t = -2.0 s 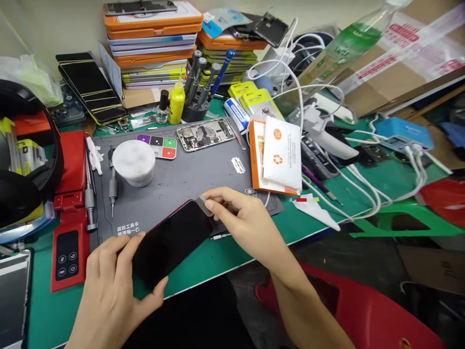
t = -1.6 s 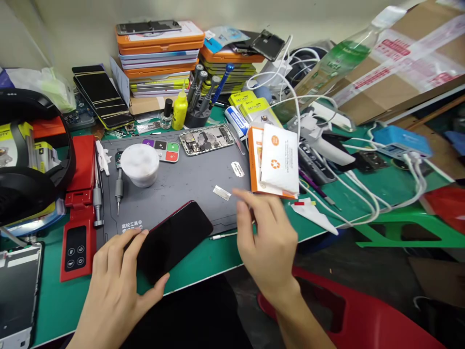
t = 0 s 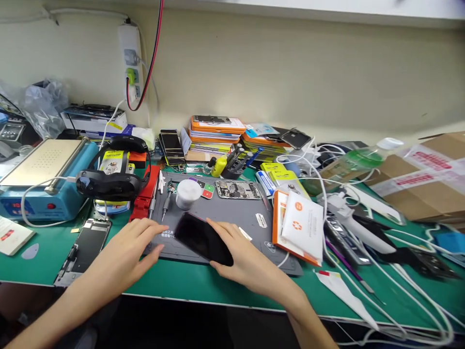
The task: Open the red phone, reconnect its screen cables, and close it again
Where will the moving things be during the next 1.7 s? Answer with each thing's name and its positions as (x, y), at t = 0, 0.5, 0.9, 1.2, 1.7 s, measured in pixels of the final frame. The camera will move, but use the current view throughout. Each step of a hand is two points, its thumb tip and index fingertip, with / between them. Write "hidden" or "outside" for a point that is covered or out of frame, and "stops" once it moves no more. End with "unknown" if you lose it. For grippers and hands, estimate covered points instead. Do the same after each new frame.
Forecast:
red phone: (203, 239) (195, 236) (200, 234) (195, 234) (196, 231)
left hand: (159, 244)/(167, 229) (176, 247)/(183, 224) (177, 242)/(184, 224) (181, 222)/(182, 214) (182, 201)/(180, 203)
right hand: (216, 258)/(203, 220) (208, 248)/(197, 216) (212, 245)/(201, 220) (222, 224)/(210, 208) (246, 244)/(246, 215)

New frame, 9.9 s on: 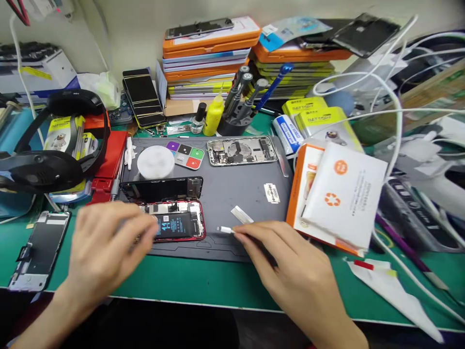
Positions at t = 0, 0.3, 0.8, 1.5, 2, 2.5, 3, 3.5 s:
red phone: (167, 220) (169, 215) (169, 215) (169, 215) (157, 226) (153, 229) (162, 227) (165, 228)
white charging cable: (228, 230) (217, 217) (215, 214) (211, 215) (206, 223) stops
left hand: (148, 222)/(151, 218) (178, 242)/(187, 230) unknown
right hand: (241, 234)/(237, 232) (227, 215)/(224, 217) (231, 212)/(222, 214) (223, 215)/(214, 214) (191, 194)/(181, 173) (189, 207)/(183, 201) (197, 237)/(187, 235) (198, 240)/(189, 231)

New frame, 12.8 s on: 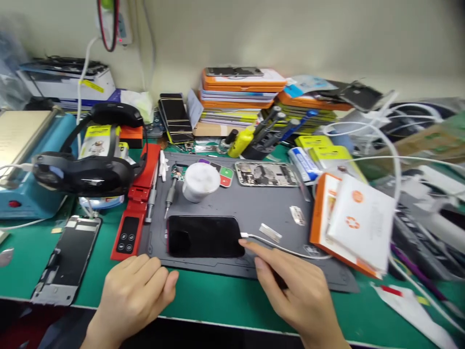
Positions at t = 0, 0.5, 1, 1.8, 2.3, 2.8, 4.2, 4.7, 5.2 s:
red phone: (205, 237) (205, 237) (205, 237) (205, 237) (205, 237) (210, 238) (205, 239) (206, 247) (205, 247)
white charging cable: (248, 236) (248, 236) (248, 236) (244, 233) (241, 233) (240, 233) (236, 233) (238, 237) (238, 238)
left hand: (171, 268)/(159, 295) (171, 274)/(158, 297) (170, 274)/(158, 297) (163, 265)/(171, 265) (202, 285)/(207, 256) (207, 252)/(222, 211) (204, 253)/(219, 218) (204, 261)/(220, 225) (204, 260)/(218, 222)
right hand: (257, 258)/(243, 243) (254, 262)/(241, 246) (254, 262)/(242, 237) (258, 240)/(251, 231) (262, 237)/(254, 235) (268, 239)/(256, 238) (245, 238)/(239, 237) (242, 251)/(243, 250) (242, 249)/(240, 249)

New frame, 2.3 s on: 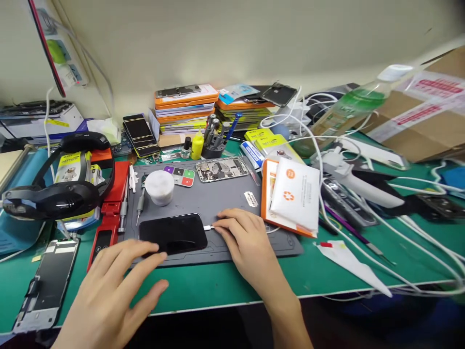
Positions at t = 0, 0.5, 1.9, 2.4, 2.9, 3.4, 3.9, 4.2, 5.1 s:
red phone: (173, 235) (175, 237) (174, 239) (175, 246) (173, 246) (174, 244) (173, 247) (171, 247) (176, 249)
white charging cable: (209, 228) (207, 228) (205, 229) (207, 232) (207, 233) (207, 233) (209, 235) (211, 236) (221, 243)
left hand: (161, 275)/(165, 251) (178, 250)/(182, 212) (177, 253)/(184, 218) (177, 259)/(184, 224) (177, 259)/(183, 222) (176, 259)/(183, 221) (165, 264)/(172, 228) (162, 274)/(168, 235) (169, 265)/(175, 221)
right hand: (220, 227)/(215, 227) (222, 228)/(214, 229) (206, 231)/(204, 231) (206, 243)/(207, 242) (205, 241)/(205, 241) (205, 241)/(205, 241) (206, 242)/(206, 242) (207, 242)/(208, 243) (207, 247)/(213, 254)

